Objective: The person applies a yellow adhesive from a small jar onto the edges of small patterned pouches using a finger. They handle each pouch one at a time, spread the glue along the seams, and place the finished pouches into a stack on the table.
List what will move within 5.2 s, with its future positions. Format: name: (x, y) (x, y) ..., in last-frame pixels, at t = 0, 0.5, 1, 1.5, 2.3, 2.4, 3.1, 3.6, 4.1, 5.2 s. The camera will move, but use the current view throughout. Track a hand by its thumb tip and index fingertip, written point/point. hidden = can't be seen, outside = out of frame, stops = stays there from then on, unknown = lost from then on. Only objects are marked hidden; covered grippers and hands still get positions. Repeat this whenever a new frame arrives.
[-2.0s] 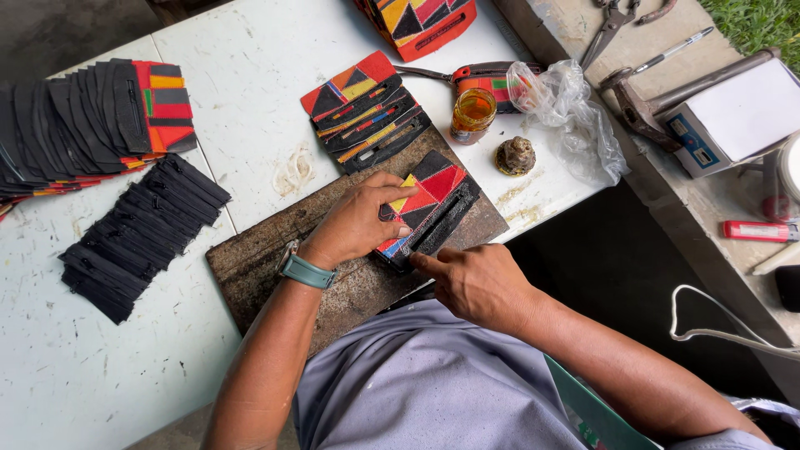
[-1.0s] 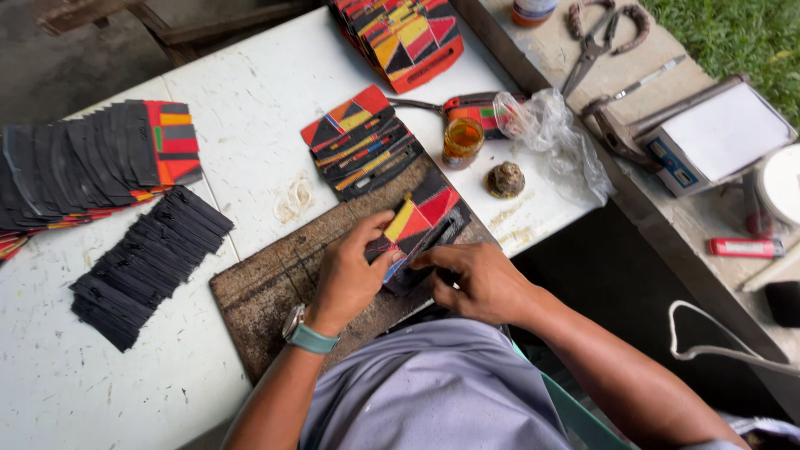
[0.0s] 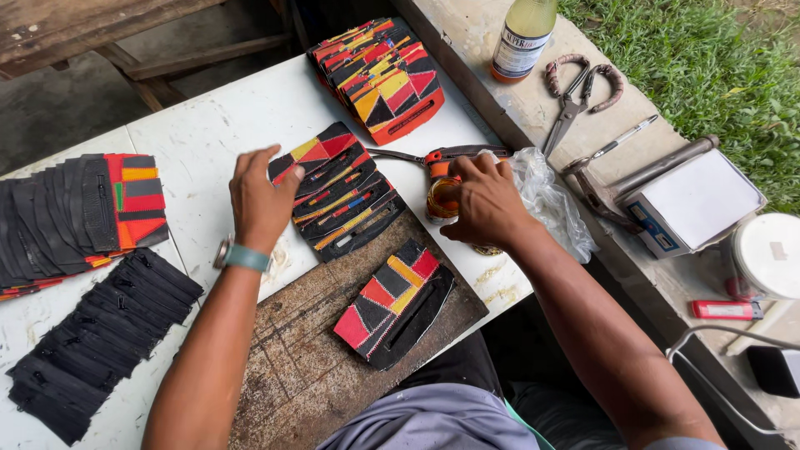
left hand: (298, 171)/(277, 150) (374, 320)/(354, 295) (370, 322)/(371, 300) (371, 325)/(377, 303) (370, 335)/(377, 305) (370, 336)/(375, 304) (377, 332)/(362, 296) (377, 342)/(380, 306) (382, 342)/(385, 303) (386, 342)/(388, 302)
right hand: (446, 235)/(448, 203) (474, 270)/(463, 225) (452, 383)/(428, 288) (426, 407)/(403, 308) (415, 401)/(382, 360) (418, 383)/(396, 349) (450, 234)/(444, 207) (468, 260)/(451, 233) (480, 327)/(450, 306) (450, 390)/(438, 305)

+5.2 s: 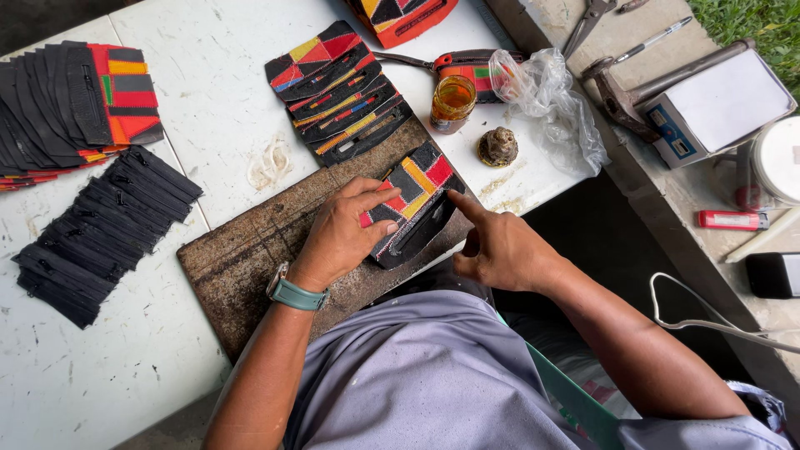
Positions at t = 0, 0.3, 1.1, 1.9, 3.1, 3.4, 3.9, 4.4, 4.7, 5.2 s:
right hand: (456, 271)/(448, 196) (452, 292)/(432, 223) (466, 140)/(461, 110) (484, 251)/(448, 188) (439, 270)/(413, 234) (463, 238)/(439, 202) (454, 223)/(440, 188) (463, 234)/(437, 201) (458, 232)/(423, 201) (426, 261)/(390, 241)

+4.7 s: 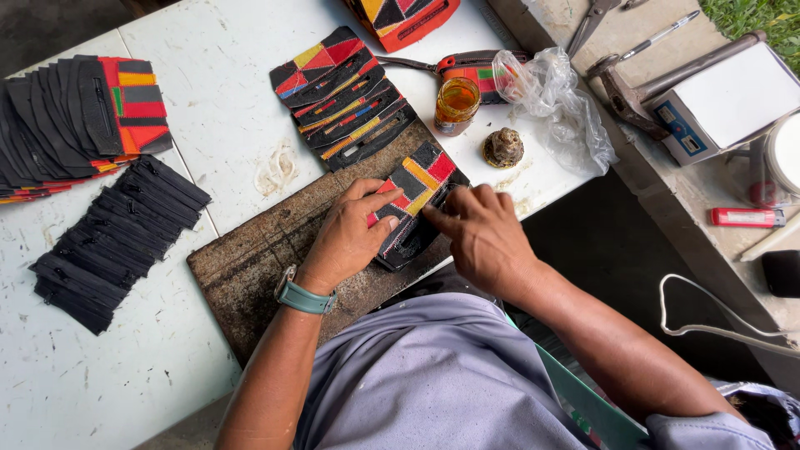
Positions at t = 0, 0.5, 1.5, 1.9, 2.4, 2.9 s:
black pouch with red patches and a yellow T stripe: (415, 204) (413, 202) (414, 202) (311, 70) (305, 24) (320, 29)
left hand: (397, 221)/(399, 190) (395, 222)/(400, 191) (397, 219)/(399, 187) (276, 95)/(257, 69) (279, 29)/(270, 8) (290, 32)/(258, 3)
right hand: (464, 232)/(429, 203) (433, 262)/(397, 243) (471, 237)/(439, 221) (497, 178)/(478, 151) (499, 146)/(491, 103) (470, 117)/(465, 82)

